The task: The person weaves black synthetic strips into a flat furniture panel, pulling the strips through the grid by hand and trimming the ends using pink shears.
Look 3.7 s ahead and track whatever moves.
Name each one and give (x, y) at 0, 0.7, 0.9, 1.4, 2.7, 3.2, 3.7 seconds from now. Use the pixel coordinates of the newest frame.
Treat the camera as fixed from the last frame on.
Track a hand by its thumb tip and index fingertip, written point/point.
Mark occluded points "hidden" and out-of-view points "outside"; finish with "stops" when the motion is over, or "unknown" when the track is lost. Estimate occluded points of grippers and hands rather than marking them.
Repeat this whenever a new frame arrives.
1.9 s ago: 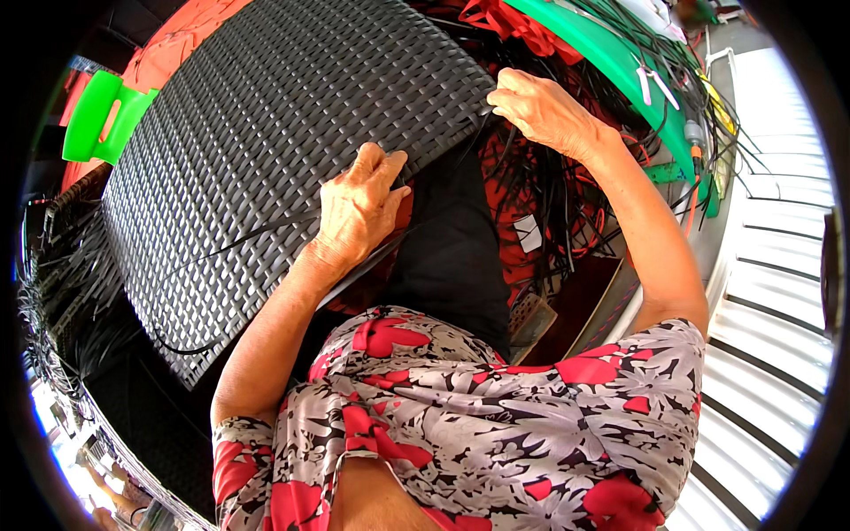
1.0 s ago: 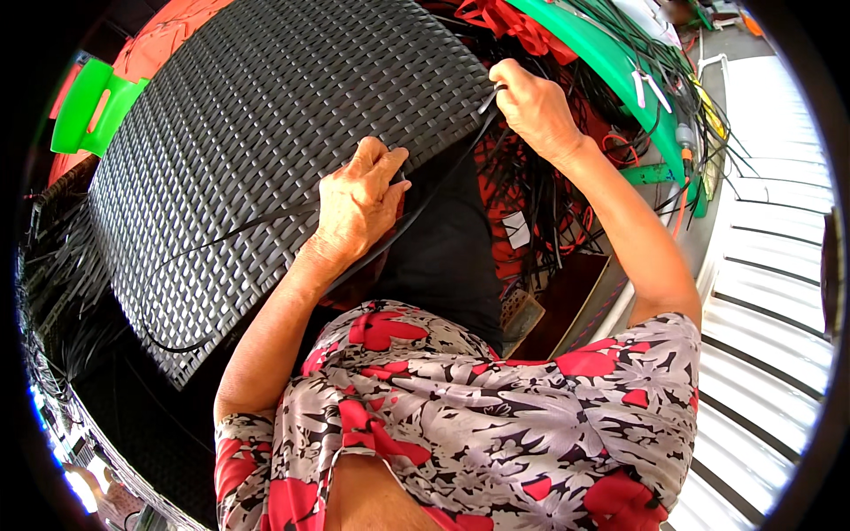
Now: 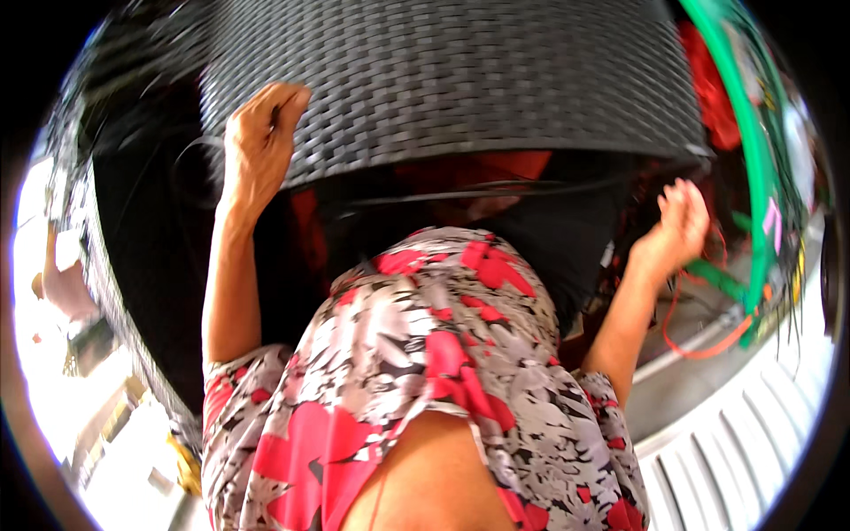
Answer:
black woven furniture panel: (445, 73) (447, 53) (474, 29) (483, 27) outside (397, 13) (426, 41)
black synthetic weaving strip: (186, 153) hidden hidden hidden hidden (206, 260) (205, 360)
left hand: (306, 96)/(304, 95) (286, 190)/(274, 194) (276, 184)/(273, 180) (244, 186)/(231, 201) (297, 170)/(294, 166) (293, 200)/(288, 182) unknown
right hand: (679, 191)/(688, 185) (671, 159)/(654, 158) (692, 175)/(660, 148) (682, 163)/(662, 131) (689, 142)/(656, 117) (361, 180)/(340, 151) (262, 297)/(260, 284)

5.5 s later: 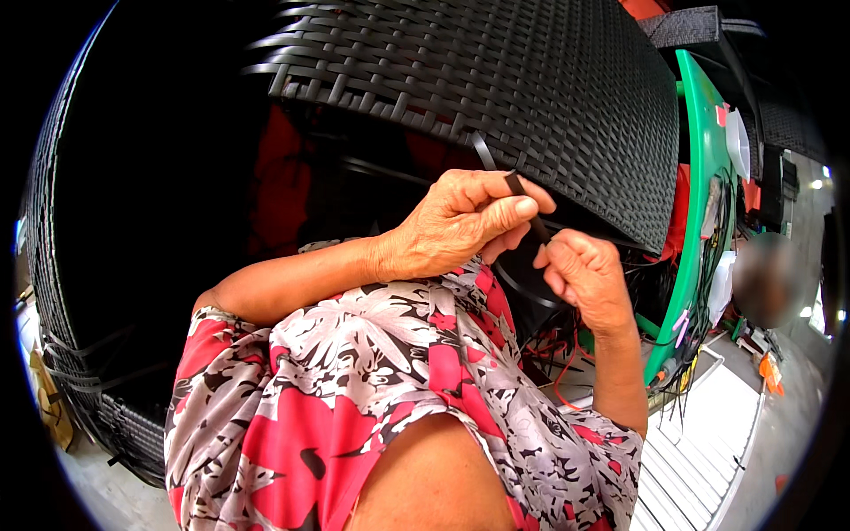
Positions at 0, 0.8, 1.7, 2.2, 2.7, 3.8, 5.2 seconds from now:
black woven furniture panel: (511, 80) (511, 80) (526, 70) (528, 71) (526, 74) stops
black synthetic weaving strip: (534, 228) (479, 246) (516, 236) (501, 235) (500, 235) (518, 232) (555, 227)
left hand: (533, 205)/(549, 212) (429, 174)/(440, 202) (437, 141)/(454, 124) (440, 144)/(455, 124) (435, 140)/(452, 120) (438, 138)/(450, 117) (447, 138)/(458, 118)
right hand: (551, 241)/(540, 267) (588, 110)/(558, 107) (494, 130)/(502, 123) (497, 131)/(509, 128) (500, 130)/(512, 130) (508, 139)/(514, 144) (521, 155)/(527, 150)

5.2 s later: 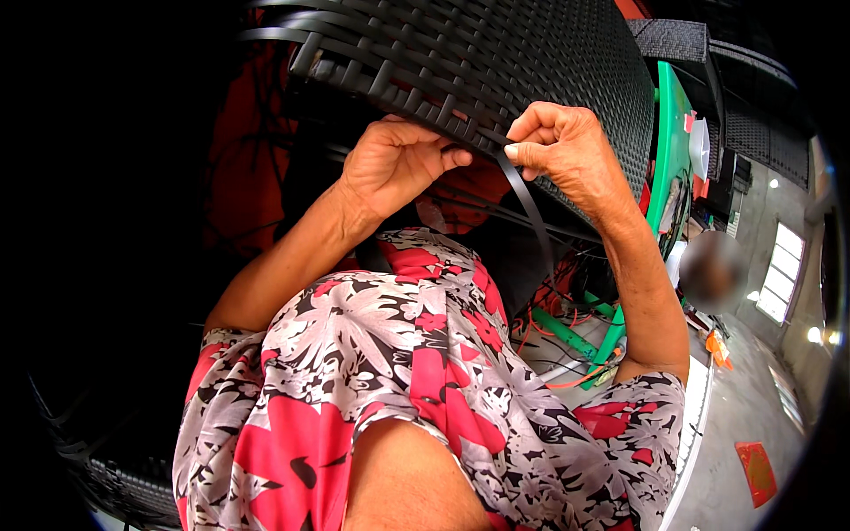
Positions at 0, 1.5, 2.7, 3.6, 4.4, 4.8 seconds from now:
black woven furniture panel: (511, 64) (513, 37) (528, 36) (533, 4) outside (493, 2)
black synthetic weaving strip: (537, 226) (542, 204) (545, 231) (548, 235) (534, 210) (535, 205)
left hand: (435, 127)/(449, 107) (393, 108)/(411, 78) (390, 103)/(406, 62) (367, 104)/(391, 57) (368, 97)/(380, 65) (367, 102)/(384, 56)
right hand: (509, 151)/(514, 146) (469, 115)/(465, 103) (451, 95)/(456, 82) (403, 60)/(414, 56) (383, 53)/(385, 61) (416, 86)/(427, 97)

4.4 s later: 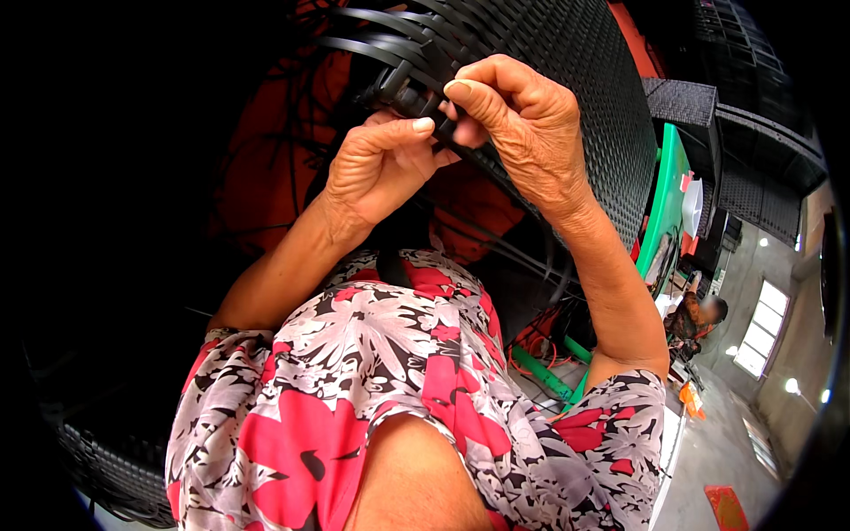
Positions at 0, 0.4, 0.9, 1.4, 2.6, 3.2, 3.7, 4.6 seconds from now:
black woven furniture panel: (558, 60) (544, 64) (546, 68) (545, 59) (549, 42) (539, 136) (544, 154) (549, 156)
black synthetic weaving strip: (550, 246) (550, 242) (547, 246) (554, 255) (550, 257) (509, 243) (514, 252) (538, 249)
left hand: (423, 124)/(439, 98) (420, 128)/(440, 90) (422, 131)/(438, 93) (422, 127)/(440, 90) (431, 128)/(452, 98) (414, 107)/(402, 92) (415, 111)/(412, 97) (404, 89)/(392, 93)
right hand: (449, 89)/(447, 96) (467, 124)/(472, 135) (464, 117)/(472, 128) (459, 117)/(473, 124) (423, 97)/(432, 80) (450, 61)/(433, 38) (442, 82)/(445, 77) (410, 77)/(425, 57)

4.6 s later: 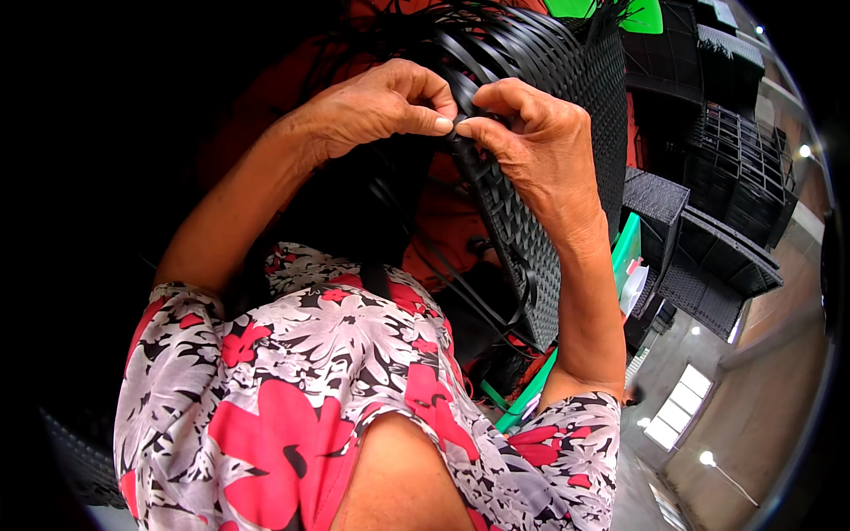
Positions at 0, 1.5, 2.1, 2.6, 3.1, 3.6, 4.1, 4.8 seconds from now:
black woven furniture panel: (545, 226) (562, 206) (562, 206) (562, 206) (562, 206) (543, 193) (529, 202) (504, 173)
black synthetic weaving strip: (522, 299) (443, 194) (477, 219) (507, 224) (499, 232) (393, 62) (390, 16) outside
left hand: (457, 131)/(442, 128) (283, 23)/(284, 24) (385, 35)/(385, 53) (393, 58)/(392, 70) (341, 16)/(350, 27) (393, 45)/(398, 60) (395, 36)/(403, 29) outside
right hand: (469, 124)/(487, 112) (509, 260)/(520, 252) (474, 222)/(483, 233) (521, 232)/(530, 231) (496, 241)/(509, 228) (467, 238)/(497, 221) (474, 168)/(514, 143) (480, 209)/(519, 159)

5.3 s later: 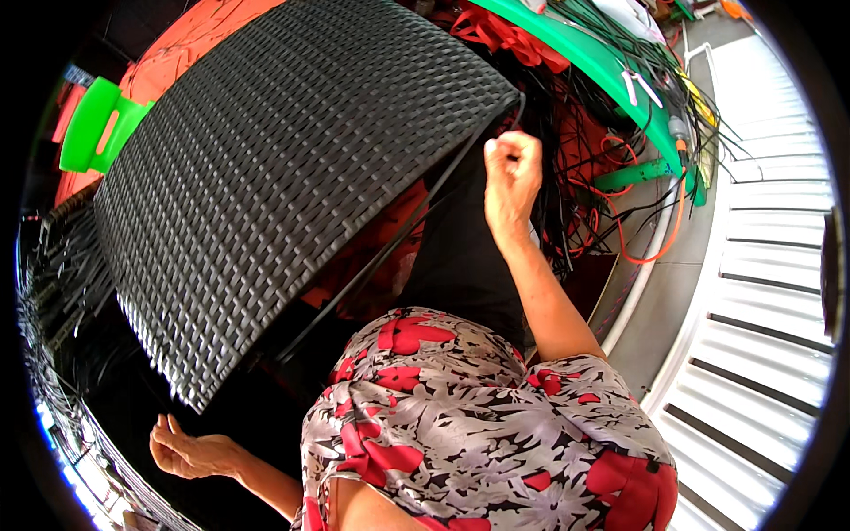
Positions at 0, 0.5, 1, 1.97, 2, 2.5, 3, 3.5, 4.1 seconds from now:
black synthetic weaving strip: (412, 226) (483, 215) (580, 196) (430, 113) (422, 114) (419, 90) (409, 80) (364, 105) (372, 140)
black synthetic weaving strip: (405, 222) (405, 222) (405, 222) (405, 222) (405, 222) (478, 195) (536, 200) (503, 205) (539, 246)
left hand: (152, 435)/(156, 429) (378, 223)/(389, 211) (476, 177)/(479, 136) (453, 89)/(453, 111) (452, 86)/(452, 108) (445, 59)/(444, 83) (432, 49)/(431, 72) (387, 70)/(387, 92) (392, 121)/(374, 144)
right hand: (490, 143)/(503, 137) (535, 129)/(531, 119) (614, 170)/(594, 142) (484, 148)/(481, 153) (481, 146)/(479, 154) (513, 141)/(500, 163) (555, 164)/(542, 166) (508, 195)/(501, 190) (546, 190)/(549, 185)

